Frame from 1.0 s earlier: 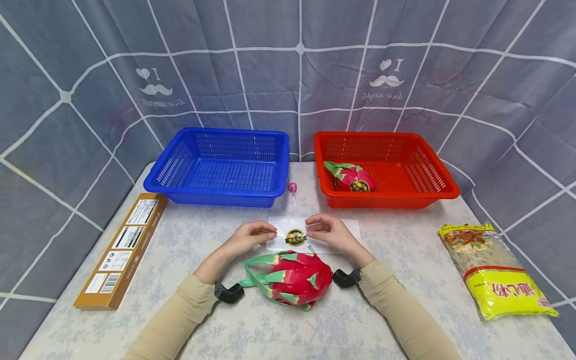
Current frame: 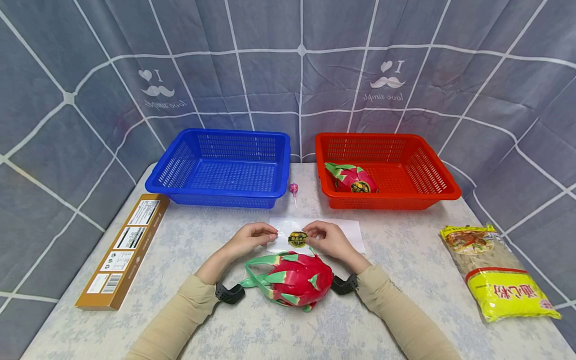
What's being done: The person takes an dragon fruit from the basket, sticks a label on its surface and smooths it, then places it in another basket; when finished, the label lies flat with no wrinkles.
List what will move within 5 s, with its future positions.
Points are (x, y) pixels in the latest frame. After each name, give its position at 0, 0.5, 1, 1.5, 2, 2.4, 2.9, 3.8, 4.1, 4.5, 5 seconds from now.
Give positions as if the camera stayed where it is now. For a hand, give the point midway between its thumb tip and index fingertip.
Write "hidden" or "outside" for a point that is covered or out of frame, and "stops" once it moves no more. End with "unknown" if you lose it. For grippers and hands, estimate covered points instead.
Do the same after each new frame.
red dragon fruit with green tips: (296, 280) (296, 280) (296, 279) (289, 262) (279, 252) (280, 252) (280, 252) (286, 251) stops
round black and gold label: (298, 239) (306, 230) (310, 226) (317, 225) (308, 248) (304, 242) (304, 239) (307, 240) (311, 239) (304, 242) (304, 242)
left hand: (272, 236) (282, 241) (294, 271) (284, 262) (277, 250) (276, 248) (276, 248) (278, 250) (287, 253) (289, 239) (290, 239)
right hand: (302, 237) (309, 229) (313, 227) (316, 224) (309, 243) (306, 239) (304, 236) (300, 241) (306, 240) (298, 239) (301, 238)

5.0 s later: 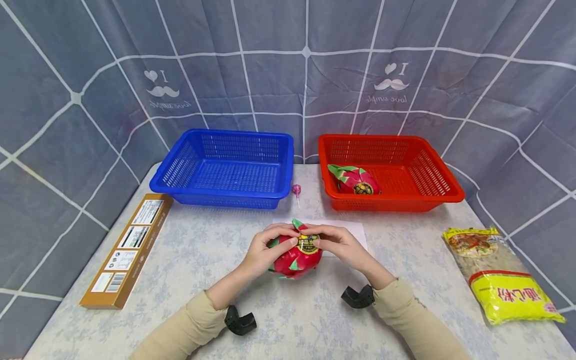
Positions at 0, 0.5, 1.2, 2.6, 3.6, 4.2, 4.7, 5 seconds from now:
left hand: (294, 240) (297, 244) (298, 240) (297, 245) (298, 249) (300, 250) (297, 244) (299, 244)
right hand: (305, 239) (314, 243) (310, 242) (306, 247) (317, 253) (318, 253) (308, 248) (310, 252)

